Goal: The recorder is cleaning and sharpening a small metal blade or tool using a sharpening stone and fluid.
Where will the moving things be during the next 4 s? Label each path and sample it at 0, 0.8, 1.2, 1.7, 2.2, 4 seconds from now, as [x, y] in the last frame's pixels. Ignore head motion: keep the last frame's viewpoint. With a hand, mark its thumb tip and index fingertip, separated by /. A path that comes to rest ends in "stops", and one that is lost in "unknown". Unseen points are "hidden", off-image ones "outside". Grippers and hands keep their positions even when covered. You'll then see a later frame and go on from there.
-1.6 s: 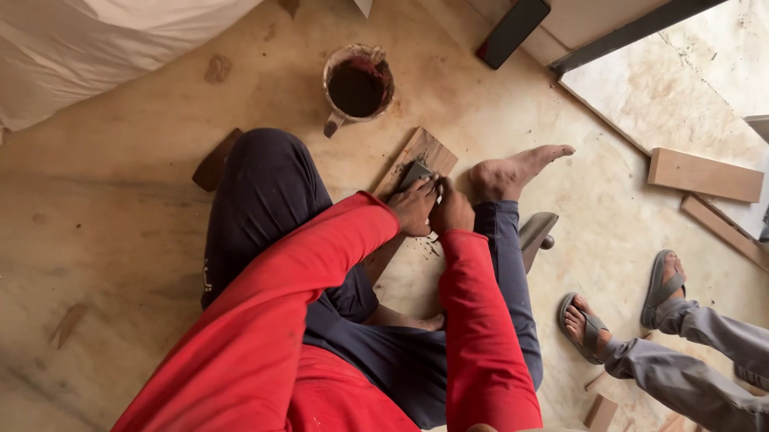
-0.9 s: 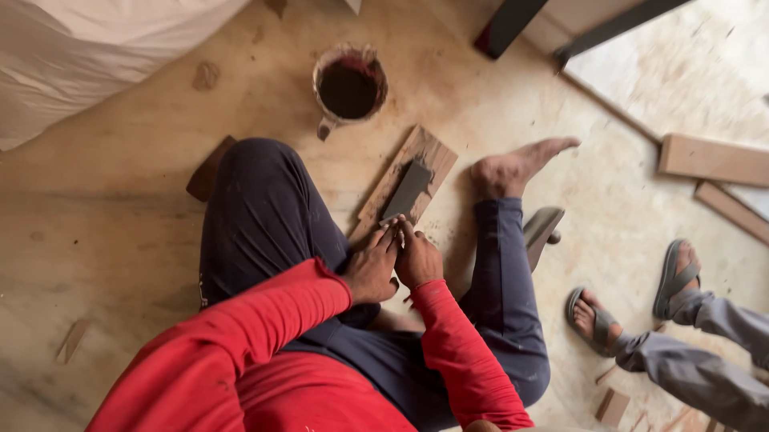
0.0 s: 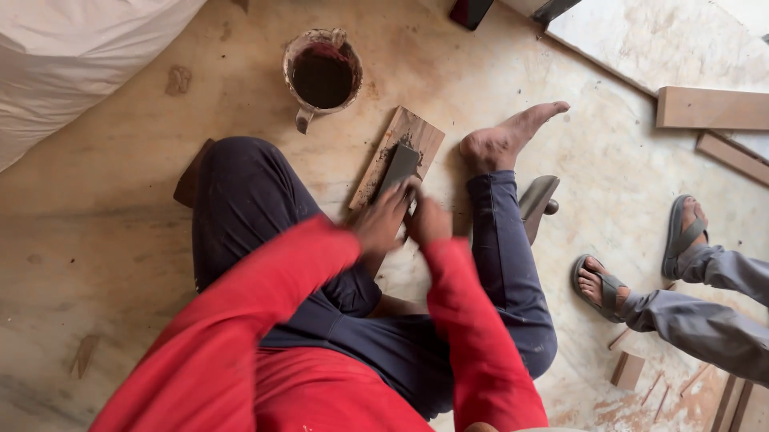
slotted metal plane blade: [408, 208] [423, 183] [400, 217] [400, 214] [396, 217] hidden
left hand: [403, 237]/[411, 188] [419, 215]/[422, 172] [400, 249]/[406, 198] [401, 249]/[400, 196] [402, 249]/[398, 203] unknown
right hand: [407, 202]/[412, 181] [421, 183]/[426, 164] [401, 212]/[407, 187] [399, 214]/[401, 188] [397, 217]/[396, 190] [572, 133]/[523, 148]

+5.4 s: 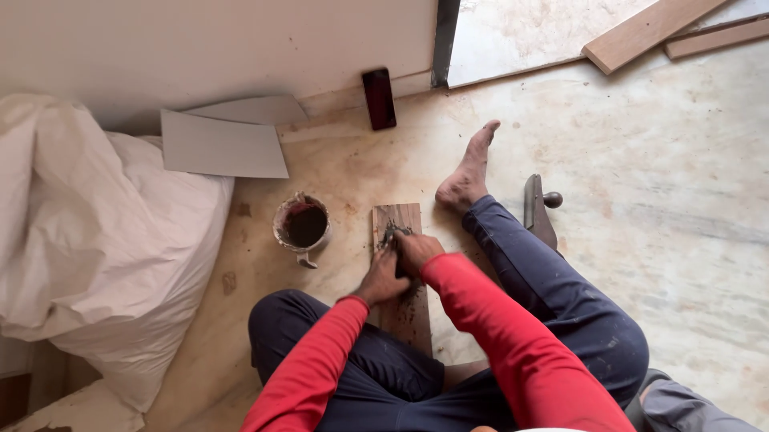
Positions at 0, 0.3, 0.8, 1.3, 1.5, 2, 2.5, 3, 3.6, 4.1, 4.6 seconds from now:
slotted metal plane blade: [398, 251] [406, 297] [405, 294] [406, 287] [406, 251] [409, 255] [409, 254] [406, 275] [308, 249] [273, 232] [388, 267]
left hand: [411, 283]/[398, 244] [424, 318]/[401, 270] [415, 310]/[399, 267] [418, 312]/[396, 263] [416, 271]/[400, 234] [422, 282]/[404, 244] [426, 280]/[405, 243] [389, 324]/[378, 298] [405, 358]/[402, 327] [395, 368]/[395, 336] [406, 345]/[407, 327]
right hand: [400, 261]/[396, 237] [405, 287]/[397, 265] [403, 285]/[398, 264] [404, 280]/[398, 258] [403, 254]/[398, 231] [401, 256]/[399, 243] [403, 256]/[400, 241] [396, 290]/[411, 253] [318, 256]/[316, 231] [278, 234]/[274, 221] [399, 276]/[397, 266]

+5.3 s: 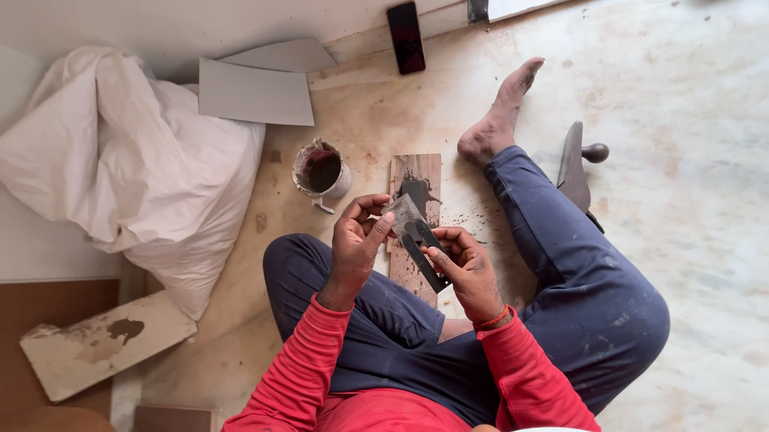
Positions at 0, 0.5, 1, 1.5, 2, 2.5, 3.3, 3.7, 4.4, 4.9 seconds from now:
slotted metal plane blade: [417, 242] [424, 247] [423, 243] [422, 245] [430, 263] [439, 274] [431, 239] [409, 245] [416, 240] [412, 235]
left hand: [390, 217]/[387, 199] [386, 218]/[391, 208] [387, 221]/[388, 210] [374, 213]/[380, 202] [401, 244]/[388, 199] [413, 261]/[396, 208] [368, 231]/[360, 208] [417, 271]/[408, 239] [424, 273]/[405, 224] [422, 265]/[402, 216]
right hand: [432, 250]/[431, 235] [438, 255]/[436, 239] [422, 264]/[434, 232] [419, 269]/[431, 230] [459, 256]/[419, 249] [466, 264]/[430, 262] [425, 254]/[425, 228] [402, 246]/[403, 224] [414, 236]/[408, 216] [409, 234]/[406, 214]

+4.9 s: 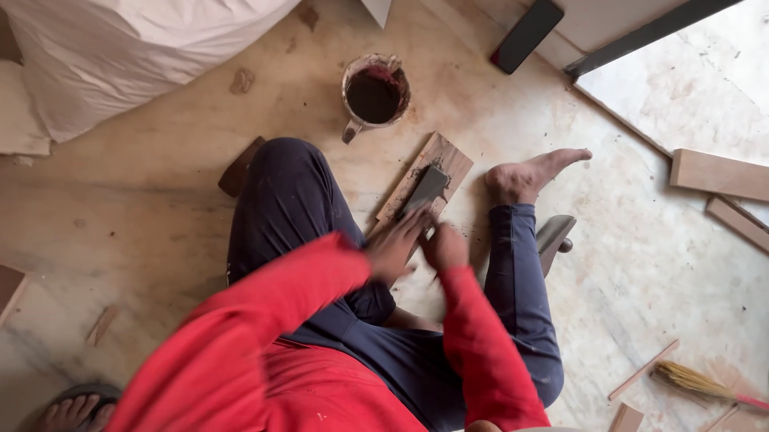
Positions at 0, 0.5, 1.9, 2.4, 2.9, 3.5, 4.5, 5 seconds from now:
slotted metal plane blade: [425, 232] [421, 235] [441, 219] [436, 223] [437, 218] [414, 239] [428, 226] [437, 216]
left hand: [419, 264]/[429, 210] [413, 269]/[421, 218] [431, 247]/[439, 207] [425, 250]/[434, 209] [423, 249]/[435, 206] [407, 270]/[415, 215] [420, 251]/[437, 210] [430, 246]/[447, 202]
right hand: [421, 228]/[429, 207] [416, 229]/[421, 208] [433, 217]/[440, 196] [430, 218]/[439, 197] [429, 219]/[439, 199] [408, 237]/[418, 211] [421, 222]/[432, 207] [431, 221]/[441, 210]

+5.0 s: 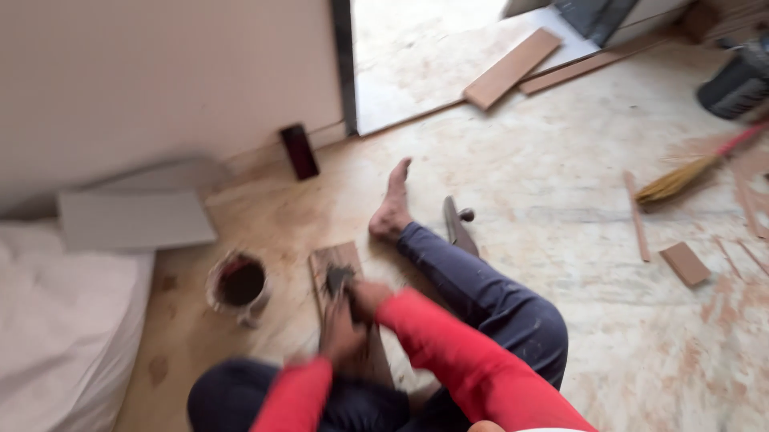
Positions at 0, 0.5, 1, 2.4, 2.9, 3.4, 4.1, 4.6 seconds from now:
slotted metal plane blade: [350, 301] [348, 308] [350, 299] [350, 294] [348, 283] [349, 279] [346, 309] [348, 305]
left hand: [367, 323]/[345, 286] [365, 336]/[345, 297] [362, 318]/[346, 278] [365, 318]/[343, 282] [367, 304]/[355, 274] [366, 302]/[339, 270] [364, 333]/[330, 300] [372, 319]/[335, 291]
right hand: [350, 308]/[350, 294] [350, 319]/[347, 304] [347, 309]/[343, 293] [354, 276]/[349, 254] [349, 238]/[357, 197] [344, 283]/[337, 267] [342, 313]/[329, 291] [341, 307]/[332, 290]

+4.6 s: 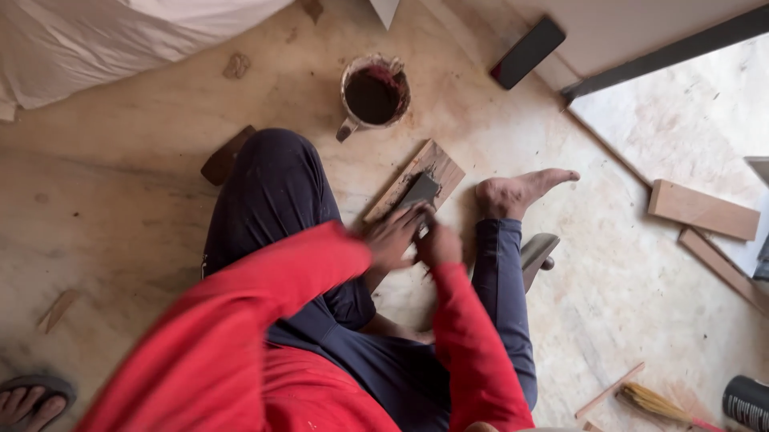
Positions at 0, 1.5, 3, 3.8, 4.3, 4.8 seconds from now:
slotted metal plane blade: [422, 228] [429, 225] [583, 359] [574, 354] [425, 263] [408, 238]
left hand: [423, 259]/[426, 207] [417, 257]/[431, 209] [415, 267]/[423, 243] [418, 272]/[424, 251] [414, 283]/[432, 247] [403, 275]/[408, 226]
right hand: [416, 224]/[424, 202] [421, 222]/[430, 202] [560, 351]/[607, 360] [562, 362]/[587, 340] [417, 268]/[438, 248] [411, 233]/[413, 212]

